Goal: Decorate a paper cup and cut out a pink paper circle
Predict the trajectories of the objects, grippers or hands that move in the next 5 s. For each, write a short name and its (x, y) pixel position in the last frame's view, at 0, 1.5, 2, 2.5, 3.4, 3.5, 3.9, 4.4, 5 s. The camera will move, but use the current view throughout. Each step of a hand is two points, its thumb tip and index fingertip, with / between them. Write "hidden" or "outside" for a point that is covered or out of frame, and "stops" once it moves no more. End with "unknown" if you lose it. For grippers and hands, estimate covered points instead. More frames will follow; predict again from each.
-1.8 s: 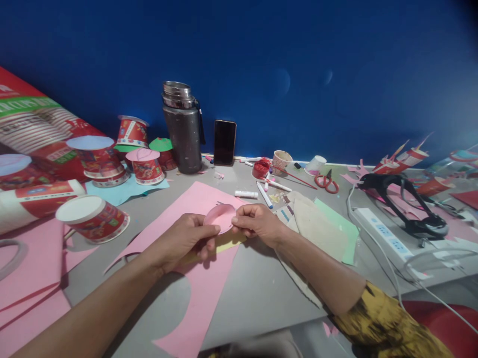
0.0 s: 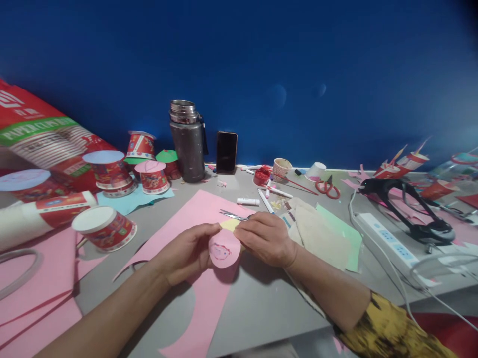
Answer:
pink paper circle with a drawing: (224, 249) hidden (211, 245) (211, 245) (212, 244) (212, 244) (211, 245) stops
white marker pen: (280, 193) hidden hidden (279, 191) (239, 209) (233, 214) (217, 223) stops
right hand: (240, 239)/(231, 240) (274, 190)/(273, 198) (264, 204)/(270, 208) (285, 187)/(285, 196) (246, 204)/(244, 207) (239, 209)/(238, 211) (219, 225)/(217, 222) (214, 230)/(216, 230) (212, 227)/(215, 228)

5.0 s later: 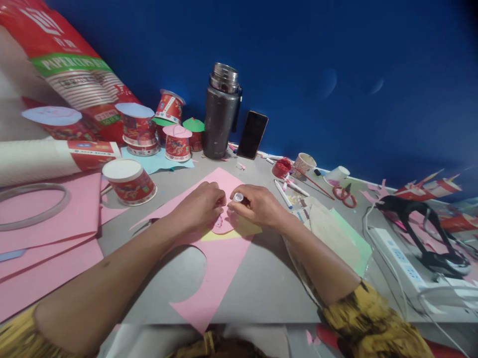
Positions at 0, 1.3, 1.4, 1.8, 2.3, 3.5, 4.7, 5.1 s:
pink paper circle with a drawing: (223, 224) (223, 223) (224, 223) (224, 224) (228, 219) (226, 223) (229, 174) (231, 175)
white marker pen: (237, 199) (236, 199) (239, 197) (237, 198) (248, 184) (298, 187) stops
left hand: (219, 207)/(219, 212) (219, 207)/(220, 212) (218, 208)/(220, 212) (218, 207)/(219, 212) (217, 208)/(223, 209) (214, 186)/(216, 191) (235, 186)/(227, 188) (234, 185)/(224, 188)
right hand: (230, 204)/(232, 205) (230, 205)/(234, 209) (231, 202)/(233, 205) (230, 202)/(233, 204) (249, 184)/(247, 185) (231, 213)/(223, 205) (233, 180)/(238, 183) (241, 174)/(247, 181)

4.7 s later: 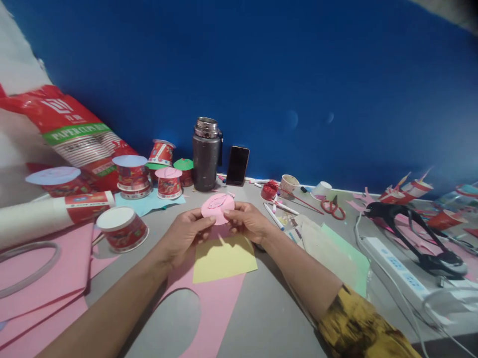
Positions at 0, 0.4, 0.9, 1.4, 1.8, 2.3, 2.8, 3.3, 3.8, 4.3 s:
right hand: (221, 214)/(228, 214) (228, 207)/(236, 211) (222, 212)/(231, 212) (222, 215)/(228, 213) (220, 217)/(228, 213) (220, 214)/(227, 215) (219, 213)/(227, 215) (219, 215)/(226, 215) (213, 220)/(223, 225) (210, 223)/(221, 226)

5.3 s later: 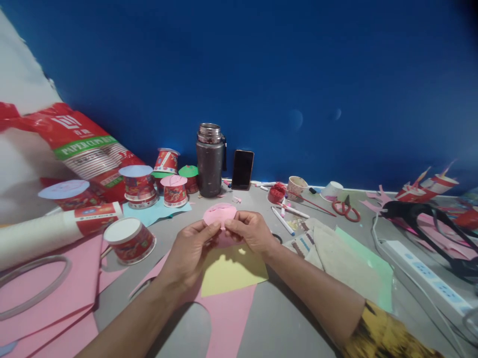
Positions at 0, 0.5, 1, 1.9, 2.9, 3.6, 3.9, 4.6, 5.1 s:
white glue stick: hidden hidden hidden hidden hidden (255, 226) (254, 223) (241, 236) (238, 238)
right hand: (223, 219)/(231, 231) (219, 225)/(227, 232) (225, 219)/(233, 231) (227, 214)/(227, 233) (219, 224)/(228, 212) (268, 228)/(267, 226) (257, 226)/(258, 223) (242, 244)/(245, 241) (241, 247)/(243, 248)

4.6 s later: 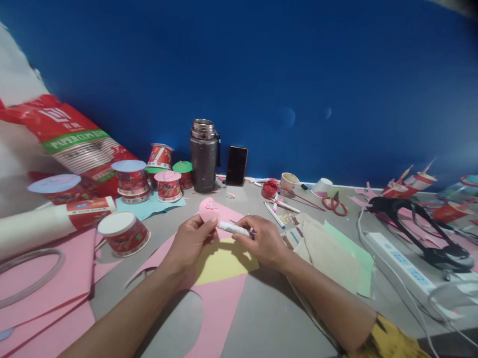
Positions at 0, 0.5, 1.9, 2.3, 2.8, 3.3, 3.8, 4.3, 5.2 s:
pink paper circle with a drawing: (209, 211) (212, 211) (230, 221) (233, 223) (231, 226) (232, 227) (222, 223) stops
white glue stick: (233, 229) (231, 230) (250, 225) (256, 221) (251, 226) (252, 226) (244, 227) (241, 235) (239, 237)
left hand: (221, 217)/(217, 226) (221, 219)/(218, 226) (235, 228)/(228, 234) (235, 229)/(232, 231) (234, 230)/(231, 234) (231, 224)/(232, 226) (223, 220)/(215, 228) (228, 221)/(219, 239) (231, 223)/(218, 244)
right hand: (235, 236)/(237, 234) (233, 239)/(235, 240) (227, 234)/(241, 239) (238, 226)/(249, 233) (234, 234)/(245, 243) (234, 233)/(245, 241) (239, 226)/(240, 233) (233, 236)/(234, 233) (233, 238)/(233, 240)

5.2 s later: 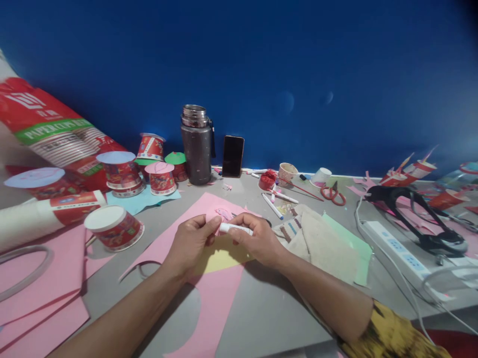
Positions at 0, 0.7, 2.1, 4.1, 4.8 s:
white glue stick: (235, 230) (225, 231) (246, 215) stops
left hand: (226, 215)/(214, 236) (226, 214)/(216, 230) (224, 213)/(222, 218) (231, 224)/(222, 227) (230, 223)/(222, 230)
right hand: (228, 231)/(229, 232) (224, 228)/(232, 243) (233, 220)/(242, 226) (231, 224)/(244, 227) (229, 225)/(242, 229)

